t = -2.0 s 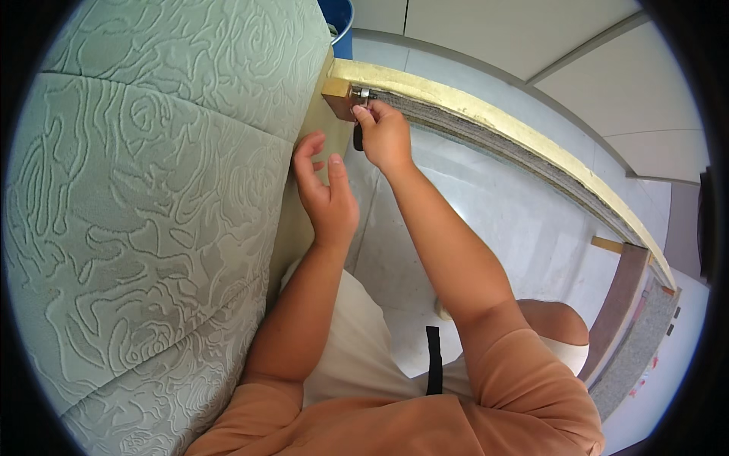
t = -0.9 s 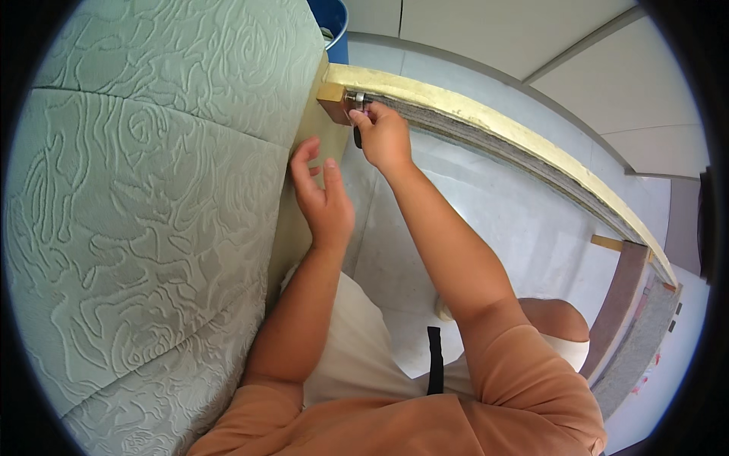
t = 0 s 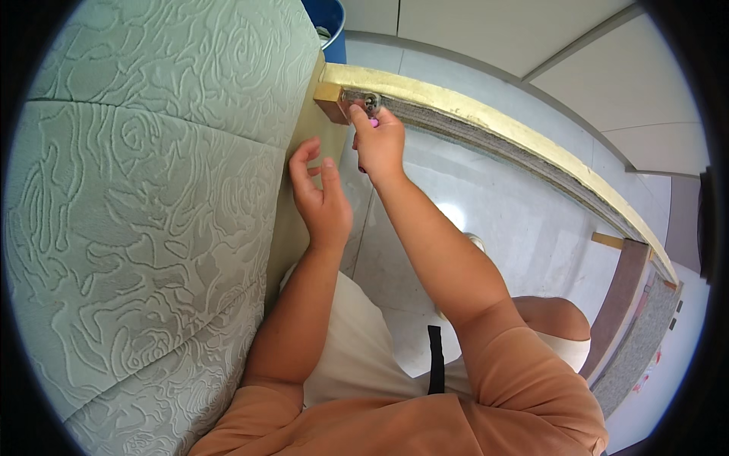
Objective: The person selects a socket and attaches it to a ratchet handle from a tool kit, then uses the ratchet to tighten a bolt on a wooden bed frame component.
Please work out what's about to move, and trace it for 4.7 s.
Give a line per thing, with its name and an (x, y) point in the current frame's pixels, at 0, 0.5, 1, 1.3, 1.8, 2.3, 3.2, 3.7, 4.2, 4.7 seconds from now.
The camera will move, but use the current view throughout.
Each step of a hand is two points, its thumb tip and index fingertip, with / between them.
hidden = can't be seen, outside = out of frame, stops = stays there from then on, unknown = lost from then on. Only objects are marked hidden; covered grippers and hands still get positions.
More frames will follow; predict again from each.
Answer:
pink and black ratchet wrench: (368, 132) (348, 131) (347, 134) (347, 134) (344, 129) (344, 133) (363, 115) (363, 115) (357, 118) (346, 133)

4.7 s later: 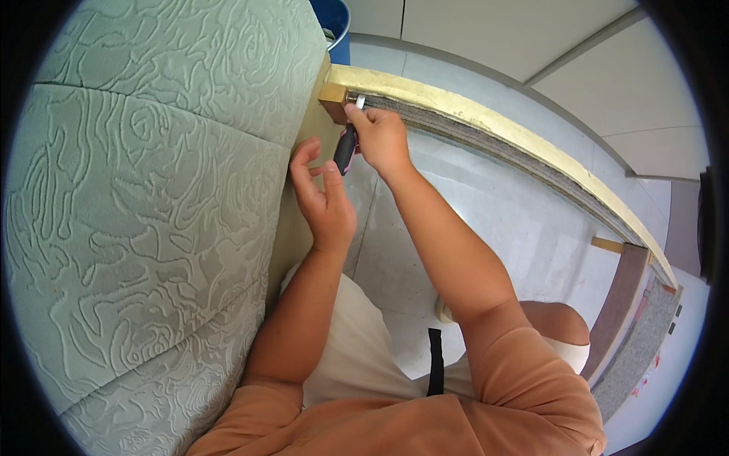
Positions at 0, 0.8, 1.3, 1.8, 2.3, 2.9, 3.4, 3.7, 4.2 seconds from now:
pink and black ratchet wrench: (351, 135) (369, 116) (358, 127) (361, 128) (363, 139) (370, 171) (373, 156) (373, 158) (368, 152)
left hand: (329, 164)/(315, 144) (329, 164)/(316, 144) (330, 165)/(316, 143) (330, 164)/(317, 143) (326, 162)/(315, 143) (336, 156)/(336, 153) (330, 155)/(342, 157) (334, 153)/(341, 152) (329, 154)/(329, 149)
right hand: (349, 109)/(355, 128) (350, 114)/(365, 122) (351, 115)/(356, 123) (352, 113)/(363, 126) (352, 121)/(355, 140) (350, 160)/(352, 169) (352, 163)/(358, 163) (350, 162)/(360, 170) (350, 158)/(352, 155)

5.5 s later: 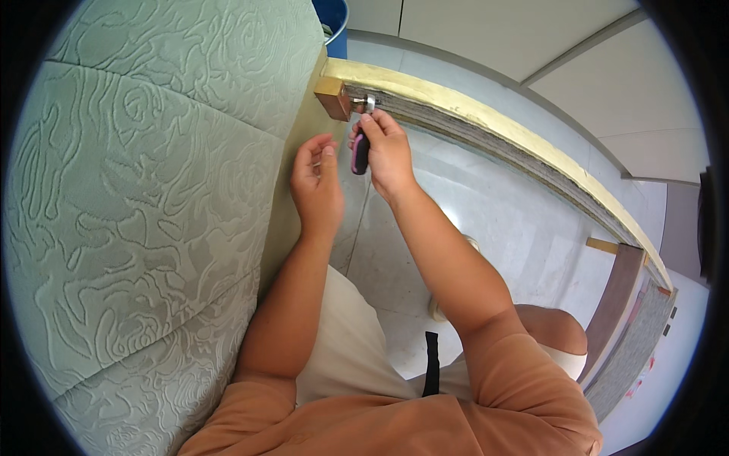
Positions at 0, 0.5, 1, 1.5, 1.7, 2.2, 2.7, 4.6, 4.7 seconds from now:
pink and black ratchet wrench: (363, 136) (352, 129) (349, 130) (349, 128) (342, 124) (351, 122) (339, 125) stops
left hand: (329, 148)/(328, 137) (327, 150)/(328, 138) (331, 151)/(328, 140) (337, 148)/(331, 140) (327, 147)/(317, 138) (319, 154)/(317, 151) (321, 159)/(321, 155) (328, 161)/(317, 142) (328, 161)/(318, 142)
right hand: (363, 115)/(356, 116) (347, 110)/(350, 108) (346, 113)/(347, 116) (345, 105)/(347, 127) (340, 108)/(338, 126) (347, 123)/(356, 113) (337, 110)/(333, 127) (344, 99)/(332, 116) (345, 104)/(337, 119)

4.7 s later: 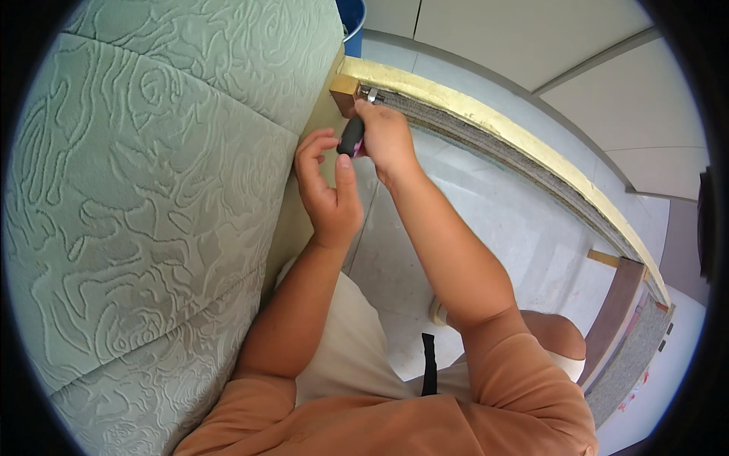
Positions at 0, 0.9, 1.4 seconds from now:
right hand: (361, 103)/(352, 117) (362, 116)/(375, 115) (367, 100)/(357, 118)

